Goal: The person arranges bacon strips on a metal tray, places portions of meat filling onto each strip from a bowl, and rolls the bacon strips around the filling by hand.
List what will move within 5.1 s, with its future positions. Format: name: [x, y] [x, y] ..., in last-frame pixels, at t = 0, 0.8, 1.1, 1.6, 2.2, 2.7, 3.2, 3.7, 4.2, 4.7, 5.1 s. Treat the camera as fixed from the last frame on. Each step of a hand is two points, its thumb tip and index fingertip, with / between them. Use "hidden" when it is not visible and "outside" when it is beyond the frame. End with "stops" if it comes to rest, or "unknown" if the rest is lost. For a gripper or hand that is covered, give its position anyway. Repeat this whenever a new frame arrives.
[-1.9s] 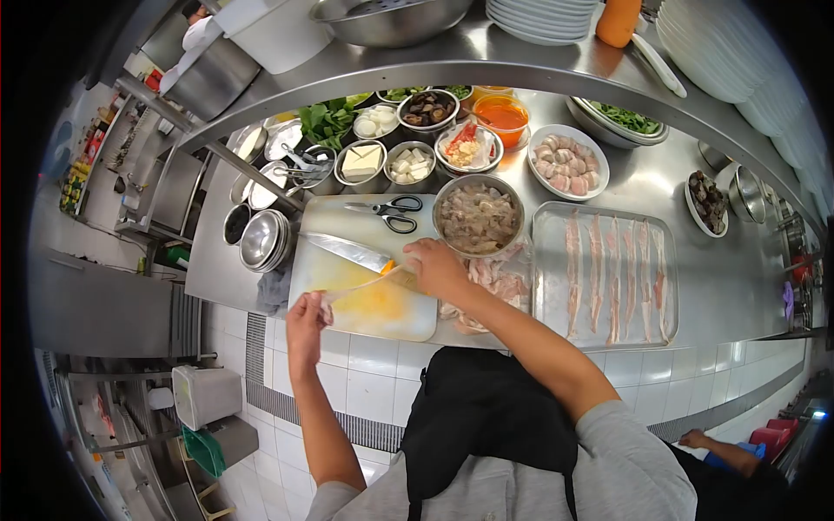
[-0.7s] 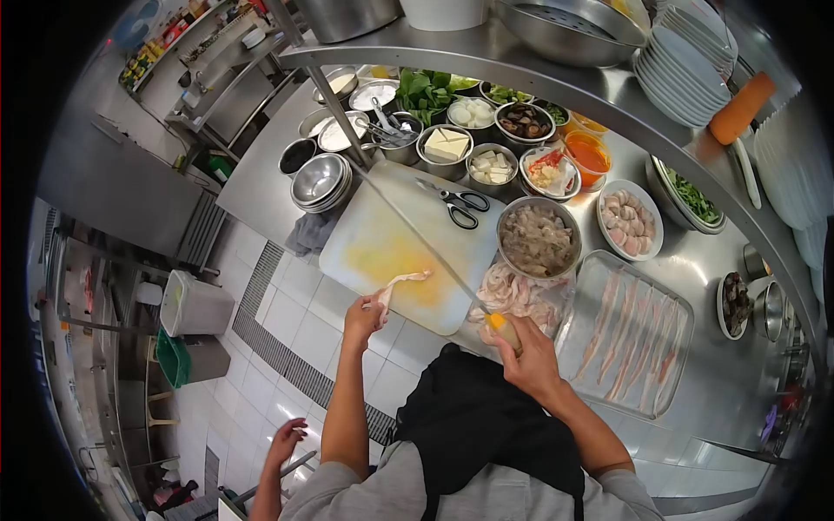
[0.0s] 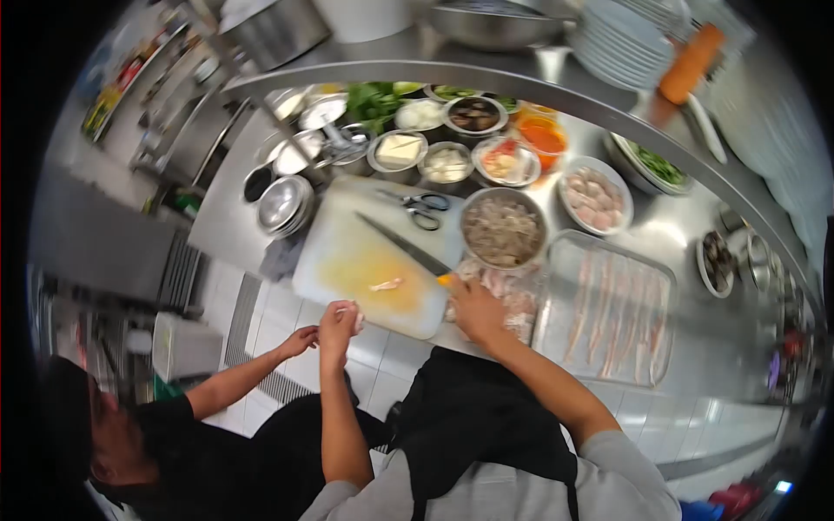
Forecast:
raw bacon strip: [356, 319] [588, 359] [622, 351] [629, 342] [630, 327] stops
left hand: [353, 308]/[353, 306] [604, 349]/[609, 344] [641, 342]/[643, 339] [631, 333]/[635, 329] [509, 304]/[511, 292] [485, 229]/[473, 207] [441, 311]/[437, 292] [350, 286]/[345, 269] [392, 265]/[394, 245] [395, 266]/[398, 247] [410, 264]/[416, 246]
right hand: [453, 303]/[458, 281] [598, 372]/[594, 365] [621, 365]/[619, 366] [627, 368]/[633, 365] [623, 363]/[626, 354] [611, 366]/[621, 350] [489, 245]/[485, 217] [498, 247]/[492, 215] [486, 241]/[490, 217] [513, 221]/[510, 199] [513, 244]/[510, 229]

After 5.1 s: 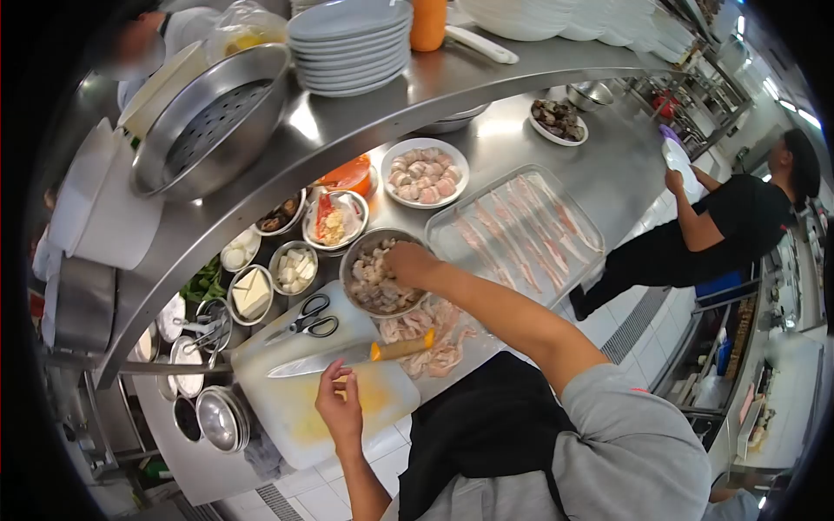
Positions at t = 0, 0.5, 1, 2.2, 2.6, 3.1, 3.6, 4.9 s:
raw shrimp piece: hidden hidden [436, 251] [507, 295] [541, 284] [561, 263] stops
raw shrimp piece: hidden hidden hidden hidden hidden hidden [390, 282] [519, 290]
left hand: [350, 378]/[339, 361] [346, 388]/[332, 374] [388, 358]/[371, 343] [390, 400]/[372, 390] [380, 395]/[363, 383] [401, 372]/[386, 357] [397, 398]/[378, 388] [392, 399]/[375, 387]
right hand: [401, 278]/[386, 269] [396, 288]/[395, 282] [448, 253]/[438, 251] [519, 297]/[513, 295] [544, 287]/[544, 281] [566, 261]/[564, 258] [408, 287]/[398, 284] [526, 282]/[517, 279]

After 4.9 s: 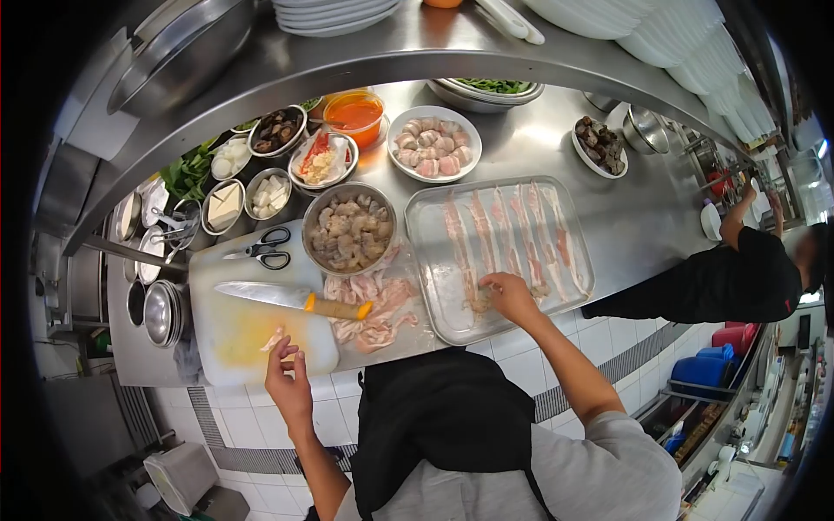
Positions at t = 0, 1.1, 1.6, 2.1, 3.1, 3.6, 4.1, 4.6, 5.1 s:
raw shrimp piece: hidden hidden hidden [352, 243] [427, 259] [496, 288] [496, 294] stops
raw shrimp piece: hidden hidden hidden hidden [295, 262] [357, 262] [379, 266] [513, 269] [524, 306]
left hand: [300, 355]/[288, 337] [291, 358]/[279, 342] [293, 321]/[283, 304] [327, 242]/[320, 229] [309, 263]/[300, 251] [364, 273]/[357, 255] [387, 275]/[380, 257] [508, 282]/[511, 257] [400, 269]/[400, 239]
right hand: [491, 294]/[482, 287] [378, 268]/[366, 260] [350, 264]/[341, 255] [359, 254]/[355, 243] [435, 281]/[435, 267] [505, 297]/[504, 290] [505, 299]/[504, 294] [528, 285]/[526, 268] [533, 303]/[533, 303]

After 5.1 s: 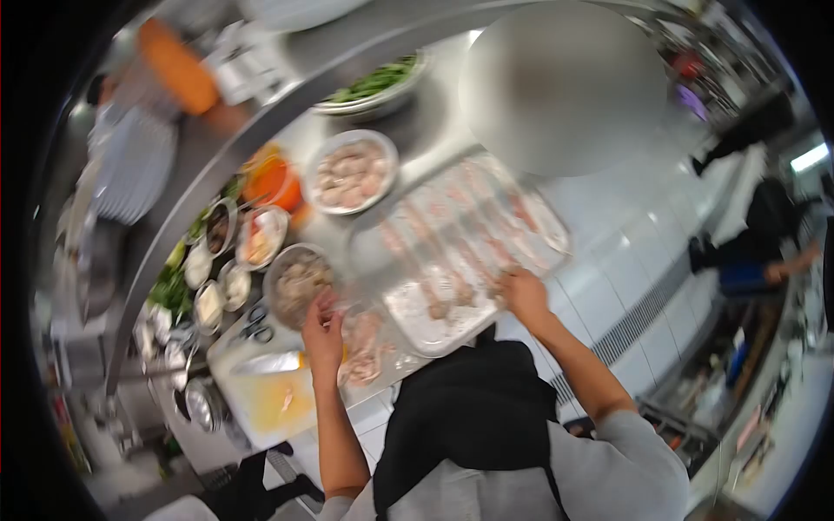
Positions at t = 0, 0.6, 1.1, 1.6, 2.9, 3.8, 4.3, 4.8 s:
raw shrimp piece: hidden hidden hidden [305, 277] [524, 252] stops
raw shrimp piece: hidden hidden hidden hidden [287, 293] [553, 237] stops
left hand: [343, 314]/[331, 288] [294, 384]/[281, 372] [268, 366]/[257, 353] [303, 295]/[303, 284] [296, 293]/[288, 285] [499, 283]/[498, 259] [428, 324]/[424, 306] [436, 317]/[438, 308]
right hand: [502, 288]/[503, 287] [309, 299]/[298, 289] [315, 304]/[312, 293] [314, 296]/[315, 290] [540, 251]/[536, 245] [559, 235]/[556, 230] [522, 259]/[518, 255] [450, 327]/[451, 321]

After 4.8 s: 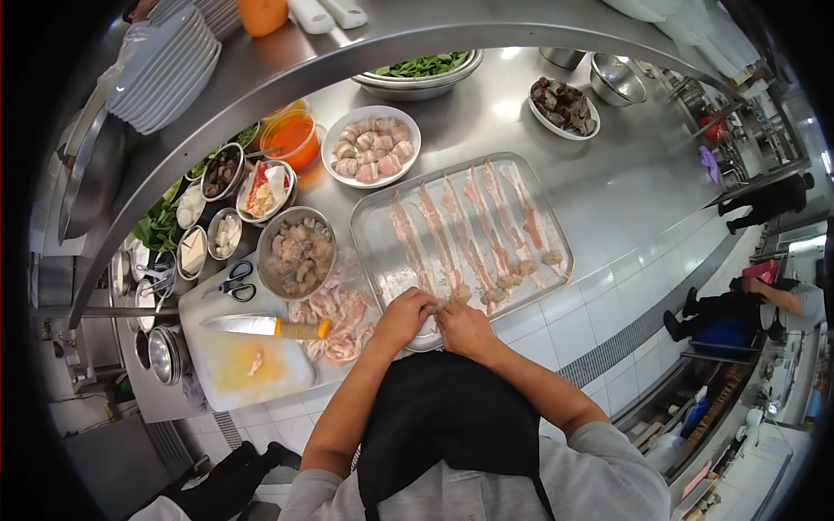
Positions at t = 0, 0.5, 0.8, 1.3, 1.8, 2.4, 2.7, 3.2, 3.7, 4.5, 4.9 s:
raw shrimp piece: [433, 306] [430, 307] [432, 309] [430, 310] [429, 306] [431, 305] [429, 298] [425, 292] stops
left hand: [430, 311]/[434, 303] [426, 319]/[431, 305] [426, 315]/[430, 303] [427, 315]/[430, 304] [427, 318]/[426, 299] [428, 313]/[429, 299] [430, 312]/[427, 290] [427, 301]/[425, 283] [421, 290]/[421, 276] [422, 297]/[427, 280] [423, 296]/[427, 280]
right hand: [441, 324]/[443, 319] [439, 295]/[442, 296] [441, 326]/[442, 322] [440, 326]/[440, 320] [435, 296]/[437, 293] [441, 311]/[436, 299] [439, 304]/[435, 292] [435, 285]/[429, 278] [434, 308]/[433, 298] stops

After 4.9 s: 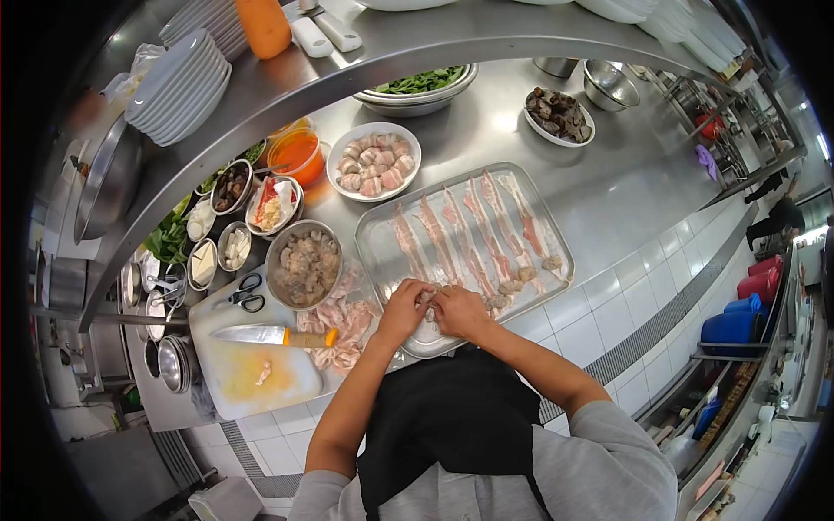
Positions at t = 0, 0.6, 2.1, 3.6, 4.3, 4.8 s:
raw bacon strip: [408, 245] [410, 247] [412, 242] [399, 232] [400, 222] [389, 220]
raw shrimp piece: [427, 297] [426, 288] [424, 265] [401, 237] [400, 221] [388, 219]
left hand: [427, 303]/[430, 288] [424, 283]/[421, 279] [421, 275]/[418, 254] [400, 244]/[393, 241] [401, 231]/[394, 213] [392, 227]/[372, 214]
right hand: [437, 309]/[438, 301] [438, 286]/[435, 277] [430, 274]/[424, 259] [408, 241]/[403, 227] [404, 225]/[392, 213] [404, 220]/[391, 211]

